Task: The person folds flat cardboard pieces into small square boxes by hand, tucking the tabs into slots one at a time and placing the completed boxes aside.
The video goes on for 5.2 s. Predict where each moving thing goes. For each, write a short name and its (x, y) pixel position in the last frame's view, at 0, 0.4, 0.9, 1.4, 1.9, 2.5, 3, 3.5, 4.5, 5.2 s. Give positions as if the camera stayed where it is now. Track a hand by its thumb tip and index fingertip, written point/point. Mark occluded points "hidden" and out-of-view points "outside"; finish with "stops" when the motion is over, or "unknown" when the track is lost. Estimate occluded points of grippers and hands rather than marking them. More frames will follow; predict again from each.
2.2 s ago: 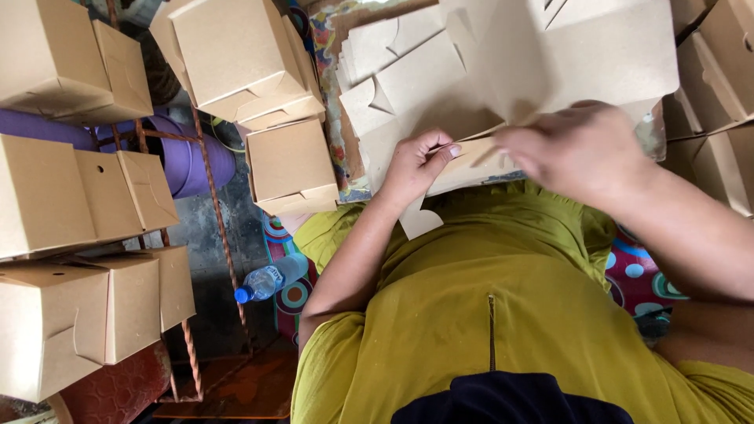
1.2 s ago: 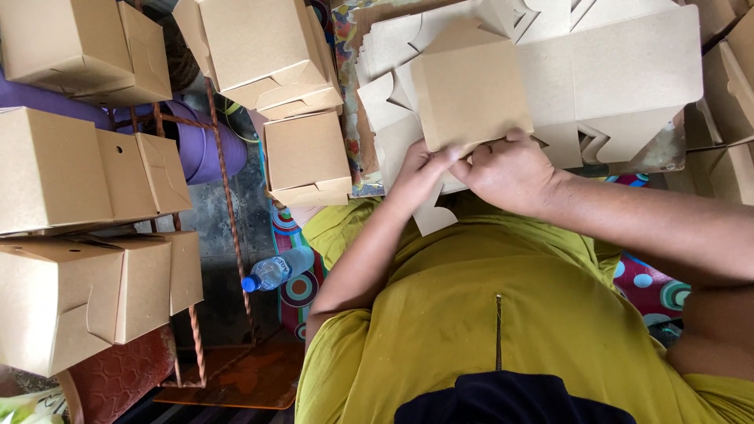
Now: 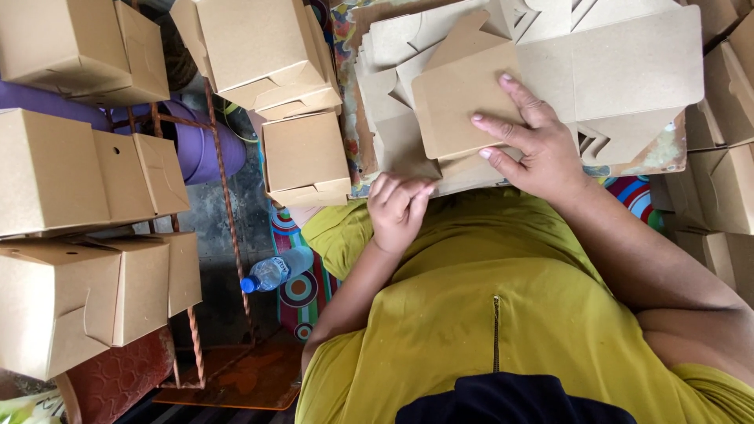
left hand: (431, 187)/(428, 184) (447, 163)/(444, 165) (431, 159)/(428, 157) (440, 161)/(444, 155) (443, 164)/(441, 162) (443, 155)/(401, 113) (442, 157)/(415, 117) (443, 163)/(410, 123) (412, 151)/(420, 149) (422, 138)/(418, 135)
right hand: (483, 148)/(477, 121) (481, 149)/(476, 117) (482, 143)/(482, 109) (477, 145)/(479, 111) (484, 144)/(485, 99) (484, 136)/(531, 57) (498, 120)/(524, 62) (499, 122)/(523, 65) (496, 122)/(520, 66) (495, 120)/(507, 70)

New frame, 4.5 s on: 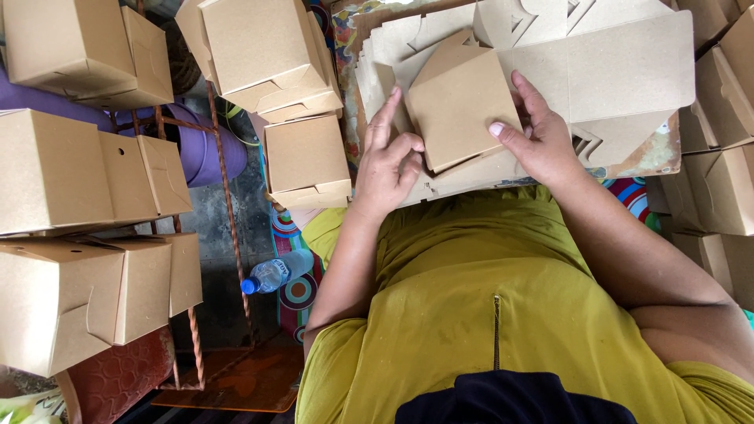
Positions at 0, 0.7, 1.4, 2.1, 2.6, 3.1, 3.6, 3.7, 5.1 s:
brown cardboard box: (459, 106) (463, 105) (446, 173) (455, 202) (455, 206) (452, 205) (456, 214) (456, 215) (461, 226)
left hand: (411, 155)/(419, 153) (420, 142)/(417, 139) (423, 204)/(377, 153) (431, 235)/(404, 183) (435, 233)/(411, 171) (439, 220)/(421, 200) (431, 213)/(408, 195) (429, 215)/(404, 194) (441, 224)/(423, 202)
right hand: (493, 127)/(516, 73) (491, 125)/(503, 76) (489, 226)/(504, 137) (447, 252)/(450, 185) (454, 241)/(447, 210) (458, 226)/(451, 177) (473, 211)/(469, 197) (474, 212)/(472, 199) (493, 214)/(469, 207)

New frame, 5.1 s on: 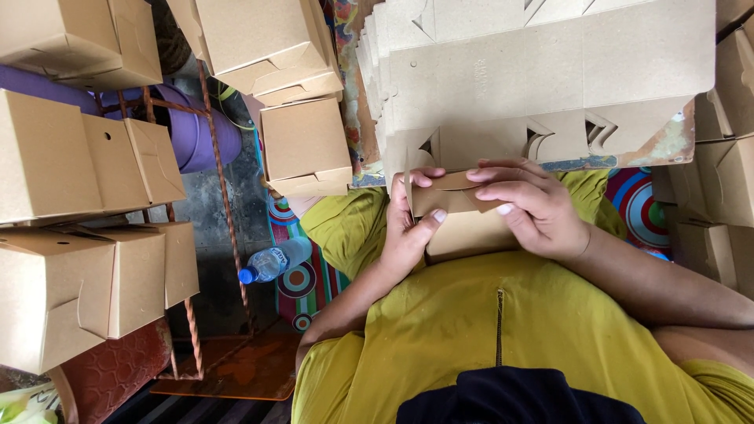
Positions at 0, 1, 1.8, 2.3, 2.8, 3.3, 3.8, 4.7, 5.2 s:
brown cardboard box: (467, 214) (469, 214) (471, 216) (475, 210) (458, 206) (455, 176) (351, 164) (290, 136) (290, 136)
left hand: (445, 212)/(427, 188) (409, 220)/(437, 199) (440, 205)/(464, 193) (466, 226)/(432, 154) (423, 216)/(387, 159) (431, 255)/(366, 164) (331, 232)/(291, 191) (357, 205)/(338, 185) (432, 175)/(392, 133)
right hand: (501, 202)/(476, 194) (485, 205)/(487, 183) (481, 201)/(482, 183) (490, 195)/(491, 176) (487, 212)/(507, 124) (493, 188)/(489, 127) (477, 213)/(469, 139) (599, 153)/(602, 143) (649, 117)/(724, 72)

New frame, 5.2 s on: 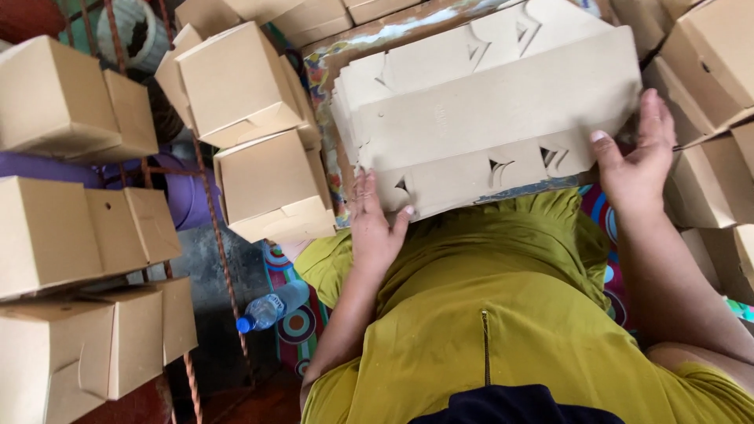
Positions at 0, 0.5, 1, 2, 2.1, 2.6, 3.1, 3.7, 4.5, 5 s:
brown cardboard box: (495, 108) (491, 105) (497, 110) (491, 105) (492, 105) (485, 103) (482, 103) (479, 129) (476, 120) (471, 125)
left hand: (410, 205)/(369, 171) (413, 208)/(375, 170) (387, 185)/(366, 153) (393, 181)/(372, 154) (407, 184)/(400, 185) (459, 207)/(467, 207) (422, 182)/(432, 181) (411, 209)/(453, 180) (444, 183)/(427, 132) (450, 226)/(426, 165)
right hand: (599, 134)/(654, 89) (599, 135)/(637, 88) (602, 131)/(655, 82) (547, 161)/(546, 140) (545, 160)/(546, 139) (538, 163)/(541, 140) (527, 176)/(539, 137) (543, 138)/(538, 141) (519, 138)/(522, 135) (526, 140)/(521, 132)

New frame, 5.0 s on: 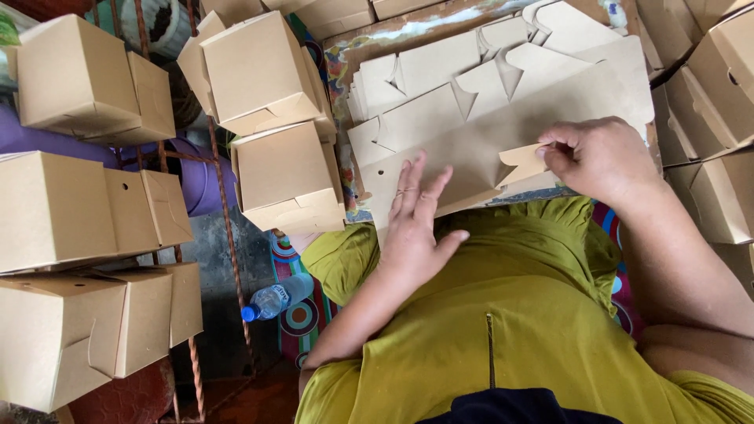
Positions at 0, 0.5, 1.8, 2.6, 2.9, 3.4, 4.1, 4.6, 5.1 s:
brown cardboard box: (495, 132) (488, 117) (476, 109) (452, 114) (450, 115) (445, 115) (442, 121) stops
left hand: (466, 233)/(446, 170) (422, 177)/(409, 193) (446, 167)/(451, 158) (445, 165)/(457, 162) (445, 165)/(451, 156) (445, 166)/(451, 159) (447, 165)/(457, 166) (435, 185)/(437, 170) (421, 213)/(420, 212)
right hand: (547, 150)/(542, 141) (553, 135)/(543, 133) (590, 119)/(624, 65) (490, 147)/(506, 91) (489, 144)/(508, 83) (502, 140)/(515, 89) (482, 153)/(479, 117) (478, 155)/(464, 138) (479, 162)/(475, 130)

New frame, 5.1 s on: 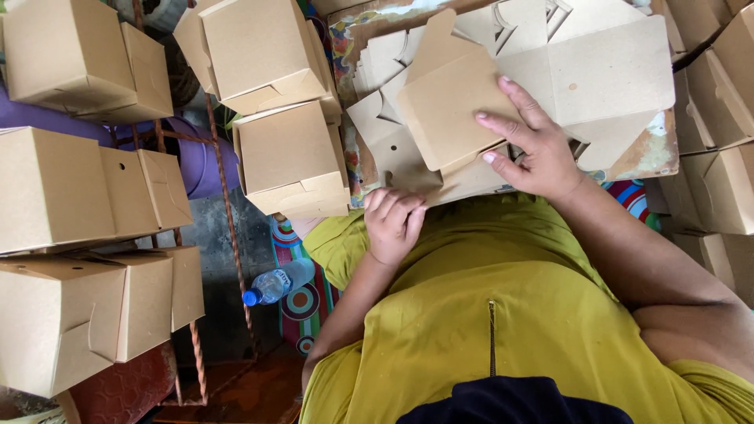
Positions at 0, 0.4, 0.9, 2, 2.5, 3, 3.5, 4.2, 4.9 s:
brown cardboard box: (448, 113) (448, 105) (444, 97) (439, 98) (476, 122) (473, 143) (473, 171) (480, 189) (483, 193)
left hand: (423, 204)/(421, 202) (438, 164)/(432, 166) (466, 181)/(466, 149) (399, 139)/(385, 111) (423, 189)/(395, 125) (416, 174)/(404, 126) (434, 194)/(405, 144) (444, 218)/(403, 161) (424, 206)/(403, 161)
right hand: (484, 151)/(481, 117) (478, 152)/(477, 113) (476, 151)/(473, 110) (477, 113)/(485, 73) (512, 132)/(522, 87) (495, 168)/(514, 115) (499, 200)/(532, 120) (535, 174)/(530, 121) (489, 199)/(490, 158)

